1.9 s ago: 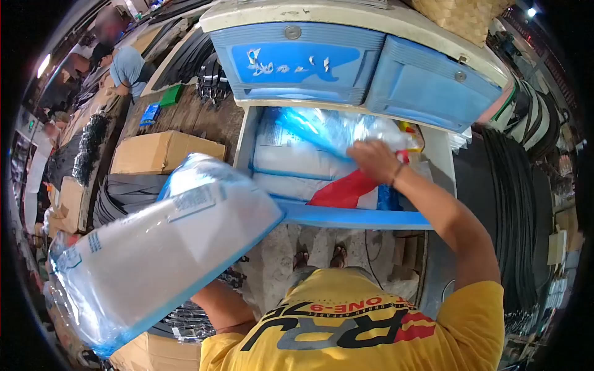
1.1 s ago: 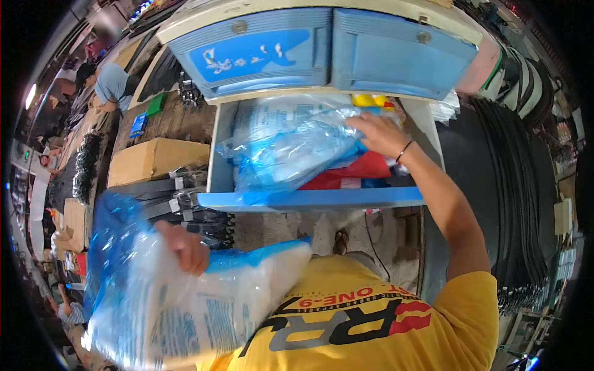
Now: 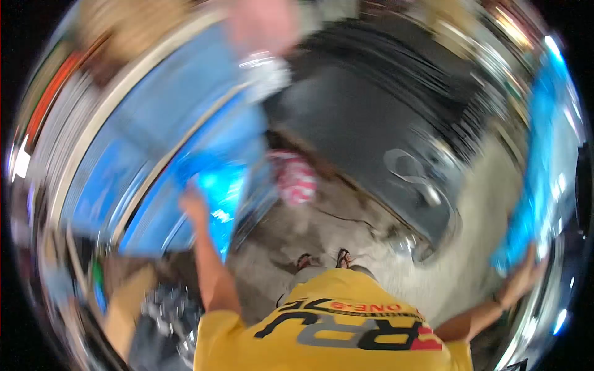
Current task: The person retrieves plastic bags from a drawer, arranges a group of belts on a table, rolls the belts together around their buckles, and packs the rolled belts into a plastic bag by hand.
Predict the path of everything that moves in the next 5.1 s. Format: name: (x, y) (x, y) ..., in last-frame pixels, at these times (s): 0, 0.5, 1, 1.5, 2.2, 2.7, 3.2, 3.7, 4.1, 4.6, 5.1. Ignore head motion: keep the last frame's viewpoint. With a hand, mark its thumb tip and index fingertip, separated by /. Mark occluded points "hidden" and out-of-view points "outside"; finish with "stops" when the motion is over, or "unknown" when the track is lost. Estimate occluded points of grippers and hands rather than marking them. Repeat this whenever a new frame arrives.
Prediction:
large blue pack of plastic bags: (218, 197) (374, 243) (455, 267) (500, 277) (523, 314) (516, 353) (506, 364) stops
slim blue and clear pack of plastic bags: (543, 162) (521, 307) (488, 338) (487, 369) outside outside stops
left hand: (194, 187)/(194, 189) (425, 244)/(419, 235) (497, 275)/(495, 267) (530, 282)/(530, 281) unknown
right hand: (533, 247)/(535, 242) (501, 331)/(504, 330) (481, 355)/(480, 355) (491, 368)/(488, 370) outside outside (499, 367)/(496, 370) (527, 329)/(526, 329) (523, 315)/(523, 319) (533, 325)/(533, 328) (533, 322)/(535, 323)

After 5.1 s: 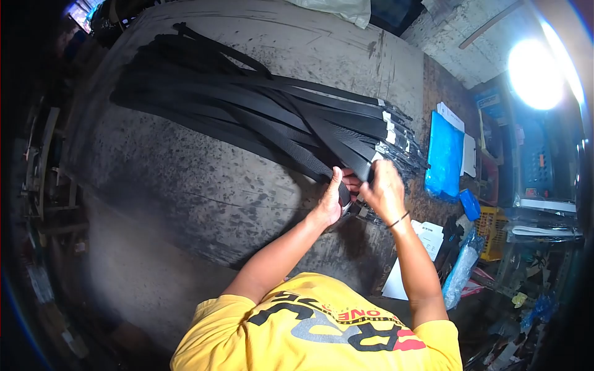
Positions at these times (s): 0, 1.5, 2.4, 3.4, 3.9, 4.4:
small bundle of black belts: (283, 144) (298, 124) (285, 163) (296, 302) (153, 176) (164, 199)
left hand: (334, 168)/(350, 174) (353, 176)/(351, 172) (344, 231)/(374, 199) (321, 297)/(325, 298) (97, 168)/(85, 154) (82, 171)/(86, 159)
right hand: (367, 184)/(375, 167) (375, 120)/(377, 108) (345, 260)/(363, 231) (436, 364)/(450, 350) (487, 314)/(492, 302) (358, 255)/(370, 253)

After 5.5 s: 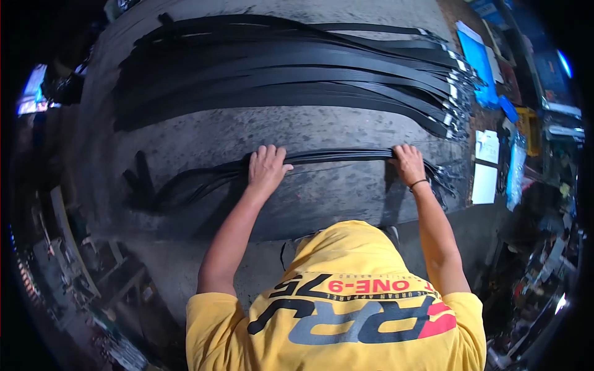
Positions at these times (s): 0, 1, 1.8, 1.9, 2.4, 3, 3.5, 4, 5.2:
small bundle of black belts: (302, 158) (264, 169) (260, 176) (263, 174) (268, 175) (350, 160) (370, 158) (393, 174) (384, 168)
left hand: (290, 169)/(282, 153) (188, 203)/(170, 184) (175, 210)/(157, 195) (194, 207)/(179, 185) (184, 208)/(168, 207) (275, 178)/(261, 149) (392, 171)/(388, 141) (435, 197)/(438, 186) (438, 188)/(437, 177)
right hand: (391, 162)/(395, 150) (401, 159)/(404, 147) (402, 157)/(407, 145) (402, 157)/(406, 145) (401, 161)/(407, 149) (416, 199)/(430, 187) (442, 180)/(445, 174) (456, 175)/(459, 168) (455, 166)/(456, 160)

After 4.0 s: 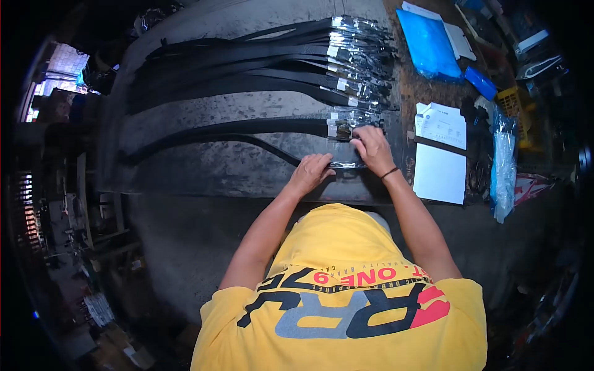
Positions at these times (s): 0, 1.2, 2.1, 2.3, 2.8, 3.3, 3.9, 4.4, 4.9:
small bundle of black belts: (243, 132) (249, 133) (248, 132) (248, 132) (249, 133) (261, 137) (264, 139) (265, 140) (257, 138)
left hand: (332, 172)/(331, 158) (336, 162)/(331, 148) (337, 156)/(331, 136) (337, 156)/(333, 135) (337, 160)/(335, 141) (337, 160)/(338, 133) (337, 161)/(336, 134) (336, 160)/(335, 135) (330, 167)/(337, 142)
right hand: (354, 143)/(356, 133) (356, 134)/(356, 126) (348, 120)/(347, 113) (350, 117)/(347, 108) (356, 128)/(350, 123) (375, 129)/(372, 122) (382, 163)/(381, 164) (385, 150)/(386, 153) (351, 173)/(367, 136)

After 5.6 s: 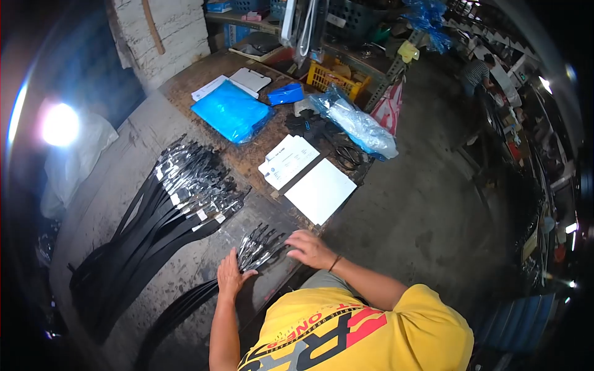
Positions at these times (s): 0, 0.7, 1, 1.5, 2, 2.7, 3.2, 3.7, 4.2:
clear plastic bag: hidden hidden hidden hidden hidden (255, 140) (236, 131) (205, 162) (161, 220)
left hand: (256, 273)/(233, 249) (252, 277)/(224, 251) (252, 269)/(223, 248) (249, 267)/(224, 248) (249, 269)/(224, 251) (250, 273)/(218, 249) (240, 162)/(216, 145) (148, 169)/(155, 172) (102, 238)/(101, 242)
right hand: (291, 253)/(289, 241) (343, 152)/(341, 148) (281, 138)/(276, 134) (246, 125)/(245, 117) (247, 121)/(246, 113) (249, 131)/(250, 134) (218, 146)/(232, 146) (253, 61)/(262, 59) (177, 144)/(184, 153)

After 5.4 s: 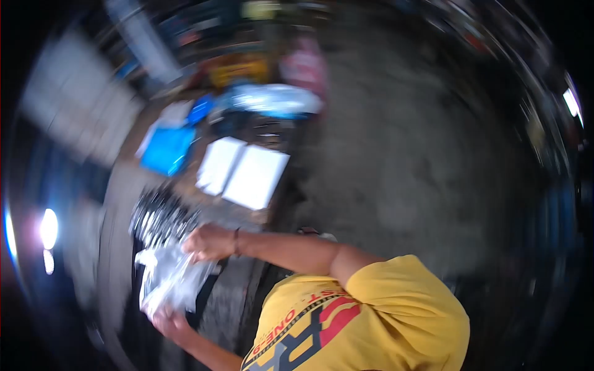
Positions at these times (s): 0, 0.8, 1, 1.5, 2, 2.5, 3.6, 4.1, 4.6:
small bundle of black belts: (195, 319) (195, 319) (195, 319) (195, 319) (195, 319) (196, 313) (202, 329) (201, 347) (199, 347)
clear plastic bag: (172, 276) (256, 189) (247, 181) (171, 177) (162, 170) stops
left hand: (166, 305)/(160, 302) (177, 227)/(163, 210) (206, 246)/(205, 236) (132, 209)/(127, 200) (218, 275)/(187, 257) (222, 277)/(207, 273) (232, 281)/(223, 286) (230, 303)/(221, 303) (209, 318)/(199, 322)
right hand: (193, 262)/(193, 252) (368, 190)/(393, 164) (300, 215)/(279, 200) (184, 132)/(160, 132) (198, 157)/(182, 143) (232, 259)/(232, 251) (214, 268)/(214, 255) (197, 301)/(198, 297) (201, 305)/(199, 302)

